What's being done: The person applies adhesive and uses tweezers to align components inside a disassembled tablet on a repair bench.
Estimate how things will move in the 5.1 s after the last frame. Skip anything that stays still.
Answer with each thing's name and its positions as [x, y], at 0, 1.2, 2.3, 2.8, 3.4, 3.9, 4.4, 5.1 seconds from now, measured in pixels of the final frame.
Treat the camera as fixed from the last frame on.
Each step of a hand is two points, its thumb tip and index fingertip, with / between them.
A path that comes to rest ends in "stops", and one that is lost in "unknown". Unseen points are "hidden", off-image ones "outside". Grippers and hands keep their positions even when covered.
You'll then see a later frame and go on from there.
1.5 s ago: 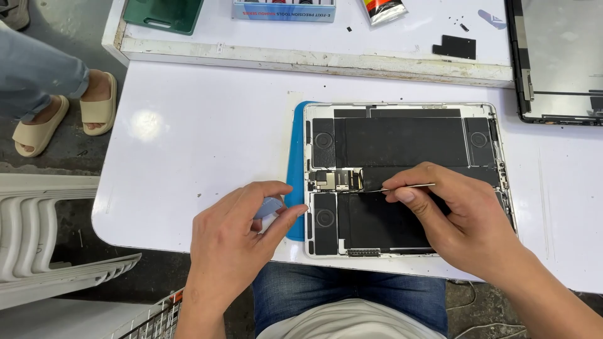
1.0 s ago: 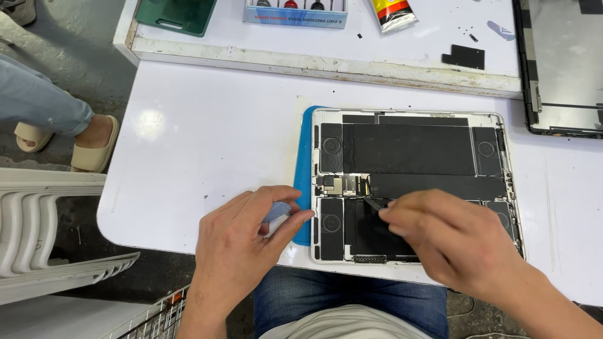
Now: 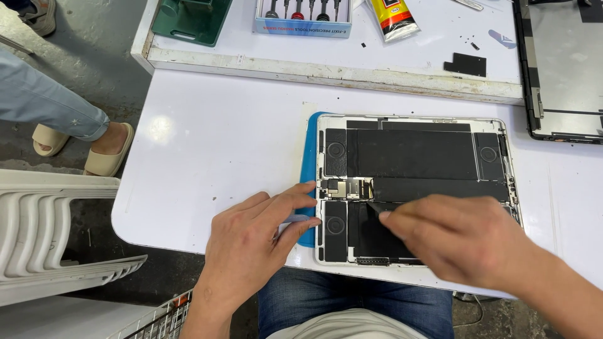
perforated metal tweezers: [377, 211] [399, 243] stops
needle-tip squeeze bottle: hidden hidden hidden hidden [282, 183] [291, 189] [294, 187] [304, 185]
blue plastic pry pick: [290, 222] hidden hidden hidden [256, 202] [267, 207] [270, 205] [278, 204]
opened tablet body: [416, 190] [416, 190] [422, 193] [425, 196] [428, 200] stops
left hand: [314, 219]/[309, 205] [294, 199]/[308, 188] outside unknown
right hand: [401, 233]/[387, 221] [434, 294]/[430, 228] [496, 138]/[485, 133] [507, 132]/[498, 134] [500, 134]/[485, 136] [499, 136]/[485, 137] [502, 137]/[486, 136] [505, 137]/[493, 134]

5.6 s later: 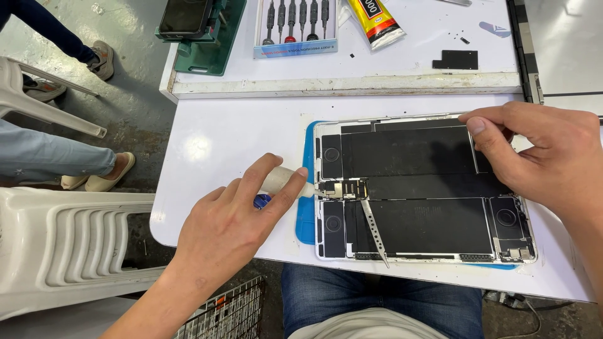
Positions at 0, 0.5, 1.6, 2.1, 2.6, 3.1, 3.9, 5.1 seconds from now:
perforated metal tweezers: [374, 231] [374, 231] [374, 231] [374, 231] [374, 231] [374, 231] [376, 231] [370, 217]
needle-tip squeeze bottle: [284, 182] [290, 183] [300, 195] [277, 174] [289, 157] [307, 141] [297, 145] [293, 177]
blue plastic pry pick: [261, 201] [265, 196] [281, 213] [275, 190] [269, 169] [287, 150] hidden hidden
left hand: [245, 190]/[297, 172] [268, 197]/[304, 168] [259, 212]/[313, 179] [266, 192]/[286, 159] [245, 179]/[301, 144] [266, 155]/[317, 138] [272, 160]/[302, 134] [299, 200]/[290, 163]
right hand: [476, 118]/[470, 120] [477, 119]/[472, 122] [477, 121]/[472, 123] [478, 120]/[471, 123] [482, 123]/[476, 126] [482, 123]/[477, 126] [387, 289]/[381, 234] [376, 247]/[373, 230]

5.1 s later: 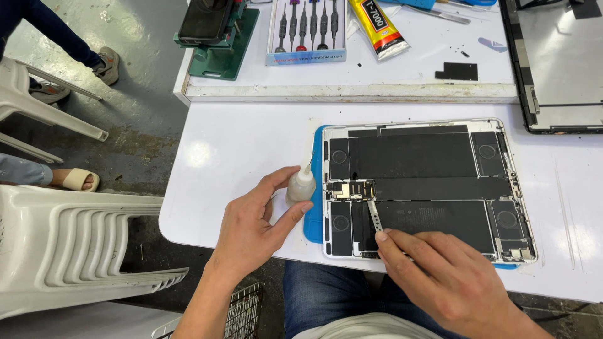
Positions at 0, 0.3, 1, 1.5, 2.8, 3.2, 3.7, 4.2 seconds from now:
needle-tip squeeze bottle: [301, 186] [302, 189] [305, 195] [306, 195] [285, 181] [290, 183] [296, 181] [282, 180]
blue plastic pry pick: hidden hidden hidden hidden [258, 200] [268, 202] [274, 200] [259, 199]
left hand: [307, 208]/[298, 173] [309, 210]/[299, 175] [312, 215]/[299, 180] [312, 215]/[299, 181] [264, 194]/[296, 171] [243, 206]/[302, 174] [258, 194]/[309, 174] [235, 206]/[292, 173]

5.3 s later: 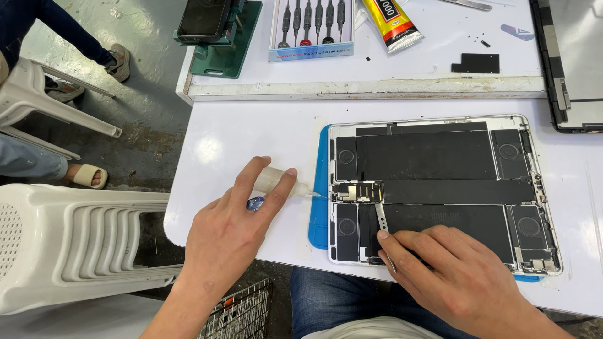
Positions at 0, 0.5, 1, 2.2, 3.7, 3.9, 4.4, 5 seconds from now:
perforated metal tweezers: [383, 228] [382, 221] [380, 228] [379, 225] [422, 193] [402, 204] [395, 220] [394, 216]
needle-tip squeeze bottle: [280, 183] [269, 190] [289, 183] [294, 184] stops
left hand: [227, 207]/[288, 173] [256, 204]/[279, 176] [295, 202]/[287, 166] [299, 205]/[293, 169] stops
right hand: [383, 253]/[382, 236] [388, 243]/[386, 231] [379, 281]/[380, 240] [372, 282]/[375, 235] [438, 194]/[423, 193] [428, 210]/[416, 203] [406, 242]/[398, 232] [414, 245]/[396, 230]

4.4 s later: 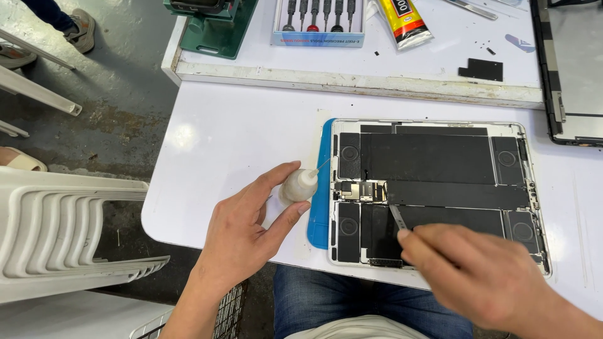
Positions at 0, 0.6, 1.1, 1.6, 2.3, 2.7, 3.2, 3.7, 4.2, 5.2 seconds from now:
perforated metal tweezers: [400, 224] [401, 220] [400, 226] [424, 207] [415, 195] [414, 191] [393, 211] [391, 226] [404, 195] [389, 231]
right hand: [411, 247]/[405, 237] [419, 250]/[403, 235] [410, 252]/[399, 238] [436, 212]/[417, 205] [430, 194]/[409, 195] [427, 189]/[407, 192] [420, 222]/[410, 217] [403, 254]/[398, 241] [425, 191]/[410, 195] [404, 268]/[384, 246]

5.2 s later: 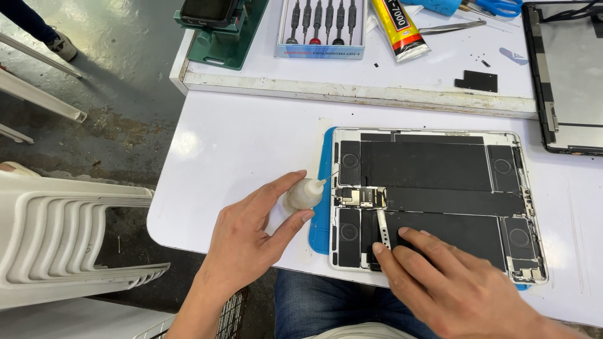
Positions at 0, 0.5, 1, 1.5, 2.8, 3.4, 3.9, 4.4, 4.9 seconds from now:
perforated metal tweezers: [384, 235] [389, 229] [395, 230] [394, 233] [395, 233] [397, 234] [393, 235] [390, 230] [389, 231]
needle-tip squeeze bottle: [304, 194] [307, 187] [313, 188] [309, 173] [300, 186] [307, 180] stops
blue plastic pry pick: hidden hidden hidden [283, 190] [275, 200] [281, 198] [277, 200] stops
left hand: [308, 217]/[303, 176] [313, 210]/[308, 172] [313, 206]/[315, 174] [280, 186]/[320, 167] [274, 202]/[311, 175] [262, 201]/[319, 173] [302, 202]/[306, 168] [309, 206]/[302, 166] [312, 206]/[303, 167]
right hand: [399, 271]/[379, 249] [387, 260]/[382, 235] [375, 284]/[393, 241] [373, 288]/[393, 244] [373, 287]/[393, 244] [374, 290]/[394, 245] [373, 289]/[395, 257] [370, 288]/[390, 251] [379, 274]/[390, 248]

